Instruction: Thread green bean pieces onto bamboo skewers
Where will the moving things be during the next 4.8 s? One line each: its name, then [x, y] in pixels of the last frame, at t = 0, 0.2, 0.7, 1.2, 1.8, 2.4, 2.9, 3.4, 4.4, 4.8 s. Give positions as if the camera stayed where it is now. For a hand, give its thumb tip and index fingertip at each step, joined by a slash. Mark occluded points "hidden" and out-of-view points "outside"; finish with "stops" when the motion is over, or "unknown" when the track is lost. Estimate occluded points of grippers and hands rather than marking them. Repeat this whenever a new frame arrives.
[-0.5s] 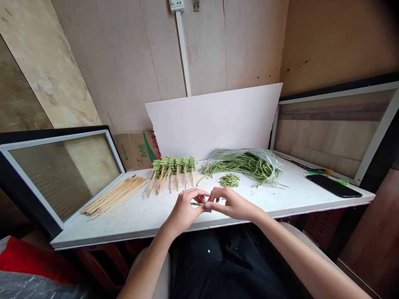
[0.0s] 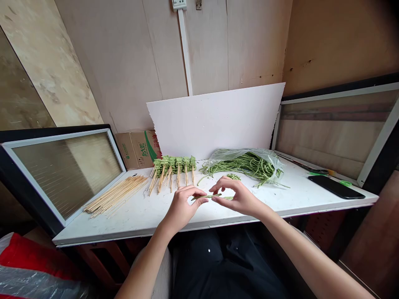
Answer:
green bean, snapped down to a short piece: [203, 197] [202, 199] [203, 205] [205, 204] [205, 207] [208, 194] [205, 189] [204, 194] [206, 200] [207, 201]
short green bean piece: hidden hidden hidden [214, 195] [227, 197] stops
left hand: [209, 198]/[207, 196] [209, 199]/[209, 198] [205, 205]/[209, 215] [208, 198]/[212, 207] [210, 198]/[209, 201] [206, 193]/[206, 191] [202, 189]/[202, 187] [209, 193]/[209, 192] [205, 200]/[209, 209] [203, 199]/[210, 207]
right hand: [213, 199]/[211, 193] [211, 202]/[210, 198] [217, 197]/[207, 208] [215, 193]/[211, 195] [224, 192]/[226, 195] [220, 185]/[218, 191] [214, 191]/[212, 190] [213, 193]/[209, 193] [214, 196]/[211, 204] [208, 198]/[210, 201]

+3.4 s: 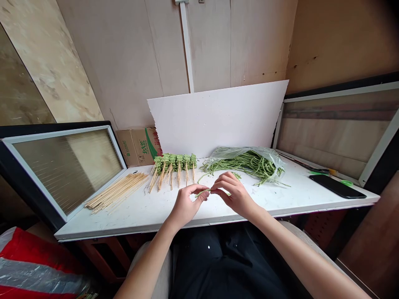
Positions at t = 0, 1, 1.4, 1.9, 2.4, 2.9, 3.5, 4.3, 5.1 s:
green bean, snapped down to a short piece: [204, 192] [207, 198] [208, 198] [200, 197] [201, 199] [201, 200] [201, 198] [207, 197] [218, 180]
small green bean tip: hidden hidden [212, 198] [243, 167] [237, 183] [237, 178] hidden hidden hidden
left hand: [210, 191]/[210, 190] [206, 198]/[210, 206] [204, 197]/[211, 205] [205, 192]/[206, 195] [208, 194]/[208, 195] [208, 195]/[208, 196] [208, 194]/[208, 195] [211, 193]/[208, 194] [173, 197]/[178, 198]
right hand: [214, 191]/[210, 191] [214, 194]/[211, 201] [209, 196]/[211, 199] [240, 167]/[242, 167] [238, 183]/[237, 185] [237, 178]/[236, 182] [233, 177]/[231, 182] [208, 201]/[206, 198] [218, 184]/[219, 183]

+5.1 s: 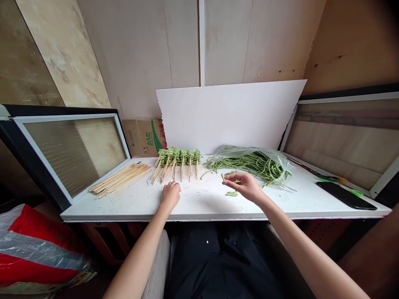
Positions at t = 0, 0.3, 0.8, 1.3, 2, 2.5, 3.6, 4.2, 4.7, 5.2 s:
green bean, snapped down to a short piece: [223, 178] [223, 176] [223, 177] [233, 170] [248, 157] [251, 156] [251, 157] [250, 159] [250, 162] [251, 163]
bamboo skewer: [190, 189] [191, 187] [192, 185] [199, 175] [218, 175] [219, 175] stops
left hand: [176, 190]/[180, 192] [179, 190]/[180, 192] [178, 188]/[182, 189] [188, 180]/[190, 181] [202, 183]/[202, 186] [202, 182]/[202, 185] [204, 185]/[204, 187] [202, 184]/[203, 187] stops
right hand: [224, 182]/[224, 181] [225, 181]/[225, 180] [225, 182]/[225, 177] [231, 171]/[231, 169] [249, 162]/[242, 161] [254, 161]/[245, 160] [253, 161]/[244, 160] [251, 163]/[244, 162] [250, 166]/[245, 166] [251, 168]/[247, 169]

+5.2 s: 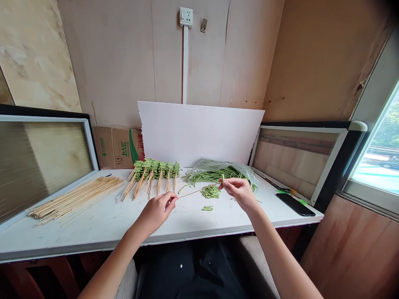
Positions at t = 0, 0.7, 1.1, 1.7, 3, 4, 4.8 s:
green bean, snapped down to a short piece: [223, 178] [222, 175] [224, 174] [218, 178] [223, 171] [222, 170] [209, 178]
left hand: [175, 199]/[177, 202] [174, 197]/[174, 198] [170, 193]/[172, 194] [154, 199]/[163, 200] [173, 197]/[173, 199] [170, 196]/[172, 195] [167, 199]/[174, 202]
right hand: [223, 182]/[220, 183] [224, 179]/[220, 179] [225, 177]/[223, 180] [217, 183]/[217, 185] [225, 176]/[223, 174] [224, 176]/[221, 174] [212, 185]/[210, 184]

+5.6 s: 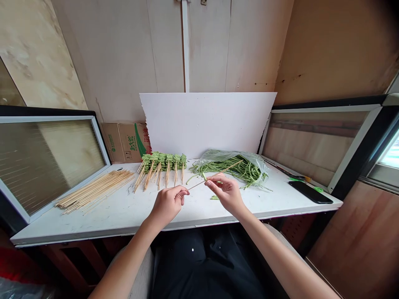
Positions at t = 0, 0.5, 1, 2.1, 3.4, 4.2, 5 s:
green bean, snapped down to a short piece: [204, 178] [206, 176] [206, 176] [211, 171] [206, 174] [207, 177] [208, 178]
bamboo skewer: [197, 184] [208, 176] [208, 177] [209, 175] [206, 175] [207, 177] [207, 179]
short green bean piece: [214, 197] [214, 197] [214, 197] [214, 197] [216, 196] [232, 169] [232, 170]
left hand: [183, 191]/[187, 196] [191, 193]/[190, 193] [189, 192]/[189, 194] [189, 192]/[189, 195] [185, 190]/[184, 191] stops
right hand: [207, 183]/[205, 183] [208, 179]/[206, 181] [210, 178]/[208, 180] [215, 174]/[212, 176] [218, 197]/[215, 197] [235, 165]/[230, 167] [234, 165]/[227, 168]

